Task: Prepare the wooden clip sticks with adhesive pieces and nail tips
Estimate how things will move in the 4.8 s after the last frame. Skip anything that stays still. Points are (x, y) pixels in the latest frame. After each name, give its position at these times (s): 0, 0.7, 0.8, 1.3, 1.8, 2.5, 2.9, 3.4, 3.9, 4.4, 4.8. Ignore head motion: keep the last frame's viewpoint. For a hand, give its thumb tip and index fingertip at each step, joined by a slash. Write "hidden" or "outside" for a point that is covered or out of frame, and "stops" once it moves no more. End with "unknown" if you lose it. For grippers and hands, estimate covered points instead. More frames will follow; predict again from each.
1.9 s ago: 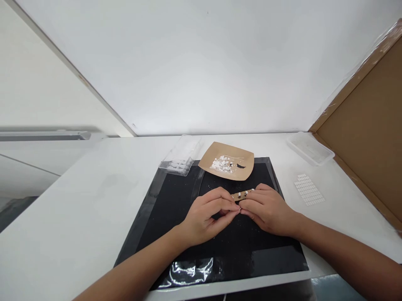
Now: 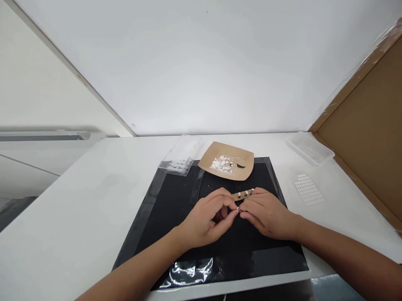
left hand: (233, 212)/(236, 211) (236, 218)/(238, 213) (238, 222)/(242, 208) (234, 216)/(241, 213) (234, 211)/(240, 209) (234, 211)/(235, 216) (233, 214)/(232, 220) (232, 217)/(229, 224) (235, 216)/(232, 221) (238, 217)/(237, 215) (237, 211)/(236, 219)
right hand: (241, 215)/(243, 219) (242, 215)/(249, 227) (244, 213)/(254, 230) (244, 214)/(243, 227) (243, 210)/(249, 221) (241, 212)/(247, 222) (239, 214)/(246, 225) (237, 216)/(245, 228) (238, 211)/(247, 228) (240, 208)/(245, 223) (242, 207)/(243, 221)

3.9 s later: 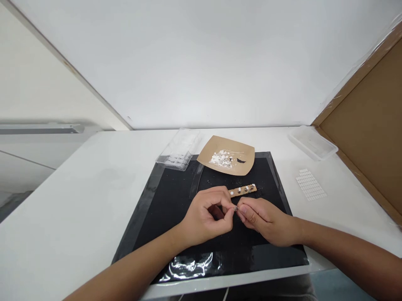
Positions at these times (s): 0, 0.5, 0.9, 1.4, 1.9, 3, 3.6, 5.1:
small metal nail-tip holder peg: (237, 208) (239, 206) (240, 206) (241, 212) (240, 211) (238, 205) (242, 196) (232, 192)
left hand: (235, 212)/(232, 217) (238, 213)/(237, 211) (237, 208)/(236, 215) (238, 214)/(238, 215) (241, 209)/(237, 213) (206, 165)/(209, 164) (232, 196)/(231, 180) (230, 193)/(233, 190)
right hand: (238, 207)/(247, 224) (240, 204)/(245, 219) (242, 203)/(244, 217) (241, 211)/(243, 214) (241, 207)/(244, 209) (240, 204)/(241, 206) (244, 197)/(241, 197) (243, 199)/(240, 179)

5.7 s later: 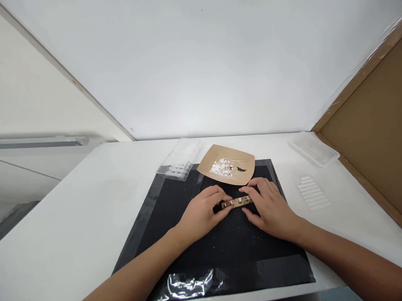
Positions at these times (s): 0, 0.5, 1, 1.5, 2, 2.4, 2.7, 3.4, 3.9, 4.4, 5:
small metal nail-tip holder peg: (240, 201) (240, 201) (240, 201) (239, 202) (244, 219) (242, 219) (241, 220) (243, 219) (246, 222) (244, 221) (241, 221)
left hand: (230, 205)/(231, 201) (229, 203)/(231, 206) (229, 204)/(231, 205) (230, 204)/(232, 206) (236, 225)/(245, 222) (237, 220)/(244, 220) (237, 219)/(241, 222) (236, 218)/(241, 219) (238, 226)/(243, 223) (237, 225)/(241, 222) (237, 227)/(240, 225)
right hand: (247, 207)/(241, 192) (245, 204)/(243, 198) (240, 206)/(241, 199) (240, 201)/(240, 203) (242, 219)/(242, 223) (240, 220)/(243, 221) (240, 221)/(244, 223) (240, 228)/(240, 224) (243, 237)/(246, 223) (240, 233)/(249, 222) (241, 223)/(251, 221)

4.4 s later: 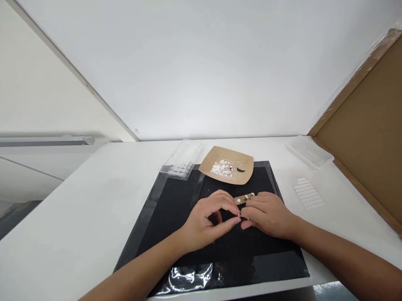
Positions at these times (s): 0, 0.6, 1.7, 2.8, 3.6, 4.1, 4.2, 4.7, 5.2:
small metal nail-tip holder peg: (242, 217) (240, 217) (235, 222) (238, 222) (241, 221) stops
left hand: (236, 221)/(240, 217) (236, 221)/(239, 220) (234, 230)/(230, 221) (241, 224)/(236, 221) (238, 223)/(240, 219) (240, 228)/(238, 221) stops
right hand: (239, 226)/(247, 219) (239, 219)/(249, 217) (238, 219)/(247, 220) (240, 219)/(249, 221) (240, 218)/(248, 219) (240, 218)/(249, 219) (241, 218)/(248, 219) (240, 222)/(247, 220) (241, 218)/(249, 219)

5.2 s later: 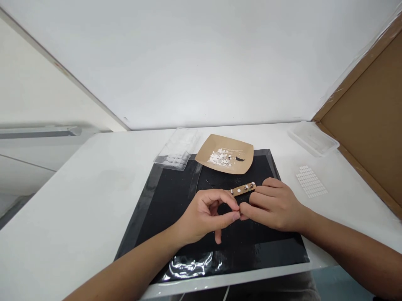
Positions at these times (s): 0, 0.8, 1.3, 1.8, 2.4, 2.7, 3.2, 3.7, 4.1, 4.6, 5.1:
small metal nail-tip holder peg: (241, 214) (243, 216) (242, 221) (242, 220) (239, 221) (238, 221) (237, 224) (239, 223) (241, 221) (240, 215) (239, 211)
left hand: (239, 217)/(238, 212) (236, 218)/(242, 217) (237, 221)/(242, 225) (234, 222)/(242, 224) (232, 221)/(239, 227) (232, 217)/(236, 226) (232, 220)/(236, 231) (237, 226)/(239, 226) (238, 219)/(243, 224) (235, 215)/(239, 213) (236, 213)/(241, 211)
right hand: (240, 209)/(249, 210) (242, 228)/(246, 220) (242, 232)/(244, 224) (245, 233)/(245, 223) (242, 233)/(242, 225) (241, 229)/(240, 226) (241, 225)/(240, 236) (244, 227)/(240, 226) (242, 226)/(241, 220) (239, 229)/(244, 224) (242, 212)/(256, 230)

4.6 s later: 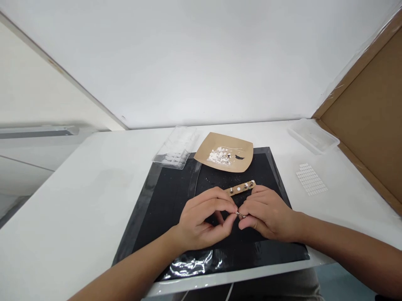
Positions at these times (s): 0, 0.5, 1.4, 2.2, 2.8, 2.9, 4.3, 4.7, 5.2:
small metal nail-tip holder peg: (239, 214) (238, 210) (239, 205) (237, 201) (235, 205) (234, 205) (235, 205) (237, 203) (238, 204)
left hand: (235, 214)/(238, 212) (235, 212)/(240, 211) (232, 207)/(240, 207) (231, 205)/(238, 203) (232, 206)/(232, 210) (231, 206)/(229, 214) (235, 209)/(232, 216) (235, 209)/(238, 211) (237, 207)/(238, 211)
right hand: (239, 229)/(244, 223) (241, 212)/(256, 229) (240, 207)/(248, 222) (239, 205)/(246, 218) (238, 207)/(242, 218) (237, 208)/(241, 218) (236, 207)/(242, 222) (239, 205)/(244, 220) (240, 207)/(246, 219)

